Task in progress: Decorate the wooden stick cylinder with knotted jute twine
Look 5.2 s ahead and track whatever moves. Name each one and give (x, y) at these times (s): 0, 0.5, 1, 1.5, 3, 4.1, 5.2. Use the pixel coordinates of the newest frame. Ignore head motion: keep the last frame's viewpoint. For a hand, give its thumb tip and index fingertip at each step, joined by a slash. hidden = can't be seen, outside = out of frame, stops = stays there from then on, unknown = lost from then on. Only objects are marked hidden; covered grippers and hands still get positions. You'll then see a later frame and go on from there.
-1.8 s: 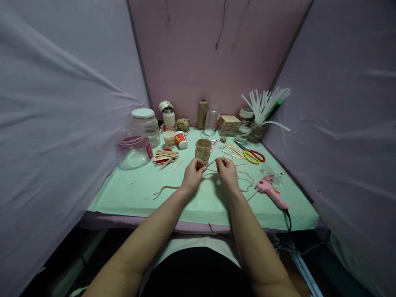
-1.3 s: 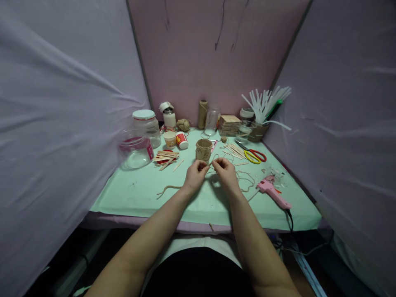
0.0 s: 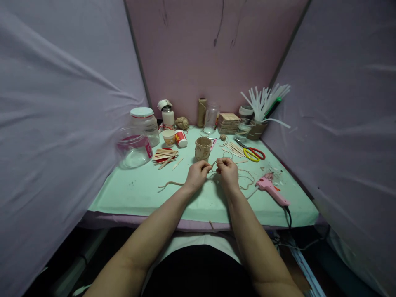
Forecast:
left hand: (210, 167)/(211, 170) (211, 163)/(212, 165) (211, 163)/(211, 167) (209, 163)/(208, 162) (207, 163)/(208, 162) stops
right hand: (217, 157)/(218, 163) (213, 158)/(214, 162) (211, 159)/(212, 163) (210, 162)/(211, 157) (210, 161)/(209, 163) (211, 160)/(212, 162) (211, 161)/(213, 162)

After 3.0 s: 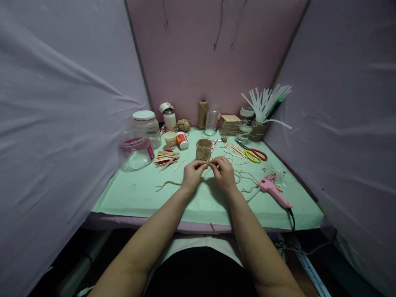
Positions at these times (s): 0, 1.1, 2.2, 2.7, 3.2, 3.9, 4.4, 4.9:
right hand: (211, 163)/(210, 165) (212, 162)/(213, 163) (212, 162)/(214, 164) (211, 164)/(210, 164) (210, 163)/(210, 165) (209, 164)/(209, 165) (208, 163)/(209, 164) (218, 160)/(218, 164)

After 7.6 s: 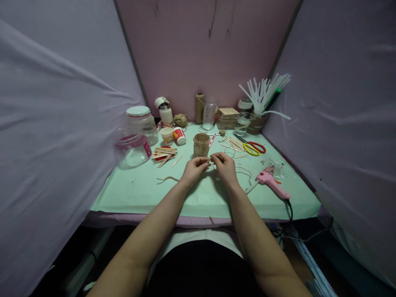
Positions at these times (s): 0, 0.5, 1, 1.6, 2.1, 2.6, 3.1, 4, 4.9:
right hand: (213, 155)/(211, 158) (212, 156)/(211, 160) (210, 158)/(209, 161) (218, 151)/(212, 154) (221, 154)/(218, 157) (225, 153)/(223, 153) (208, 157)/(206, 159) stops

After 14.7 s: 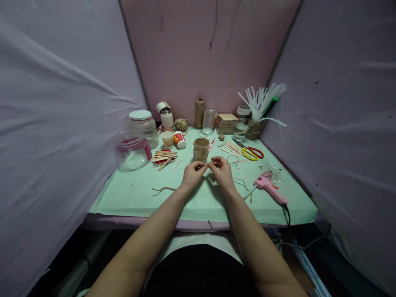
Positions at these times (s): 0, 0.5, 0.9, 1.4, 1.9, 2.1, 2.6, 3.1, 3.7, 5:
right hand: (209, 162)/(212, 159) (209, 162)/(210, 159) (209, 163)/(208, 164) (206, 165)/(205, 167) (206, 163)/(206, 165) (207, 163)/(208, 165) (215, 157)/(217, 163) (209, 161)/(210, 164) (212, 160)/(214, 165) (219, 160)/(218, 162)

